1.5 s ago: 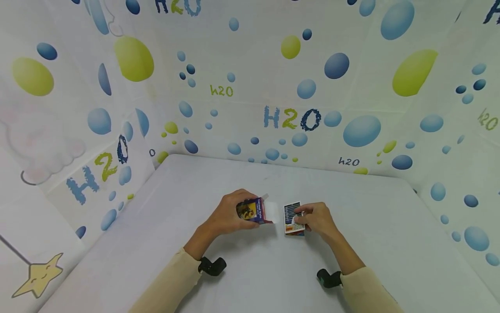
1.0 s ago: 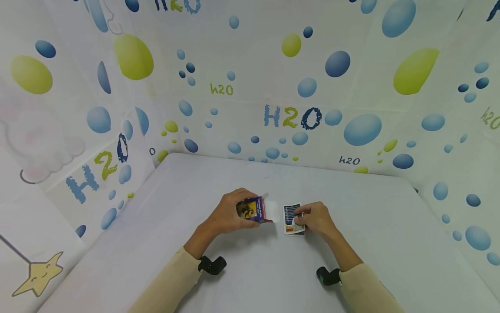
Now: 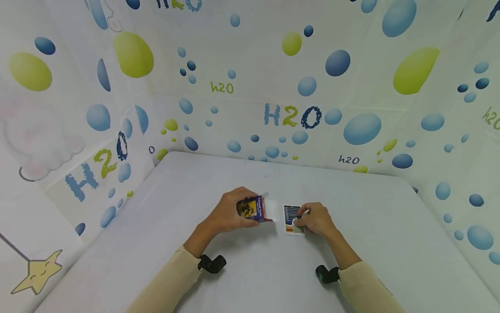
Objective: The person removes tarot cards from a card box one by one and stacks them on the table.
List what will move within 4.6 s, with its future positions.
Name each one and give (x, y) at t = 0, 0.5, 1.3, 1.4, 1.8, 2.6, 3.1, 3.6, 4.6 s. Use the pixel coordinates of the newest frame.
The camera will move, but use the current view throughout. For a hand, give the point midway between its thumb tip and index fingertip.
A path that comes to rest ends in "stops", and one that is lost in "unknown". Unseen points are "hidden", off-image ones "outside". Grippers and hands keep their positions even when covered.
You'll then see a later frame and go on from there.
right hand: (290, 219) (291, 219) (287, 209) (284, 206) (273, 202) (260, 209) (262, 210) (263, 208) (269, 208)

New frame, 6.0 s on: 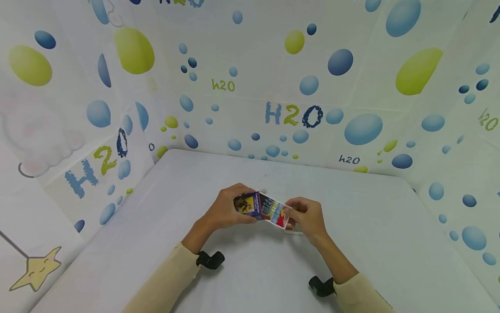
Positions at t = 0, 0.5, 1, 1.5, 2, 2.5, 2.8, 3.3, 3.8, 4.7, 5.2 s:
black, rainbow and red tarot card: (274, 211) (273, 207) (274, 211) (273, 211) (276, 210) (284, 209) (291, 209) (295, 214) (295, 216) stops
right hand: (279, 208) (275, 208) (270, 211) (268, 209) (272, 207) (280, 207) (286, 207) (290, 211) (290, 213) stops

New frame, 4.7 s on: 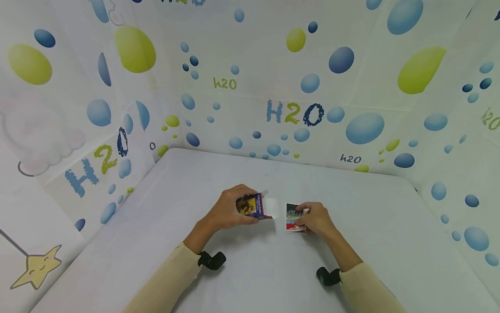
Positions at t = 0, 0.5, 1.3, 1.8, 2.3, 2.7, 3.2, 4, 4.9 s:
right hand: (290, 216) (289, 216) (290, 214) (291, 211) (285, 212) (282, 215) (280, 217) (283, 208) (283, 210)

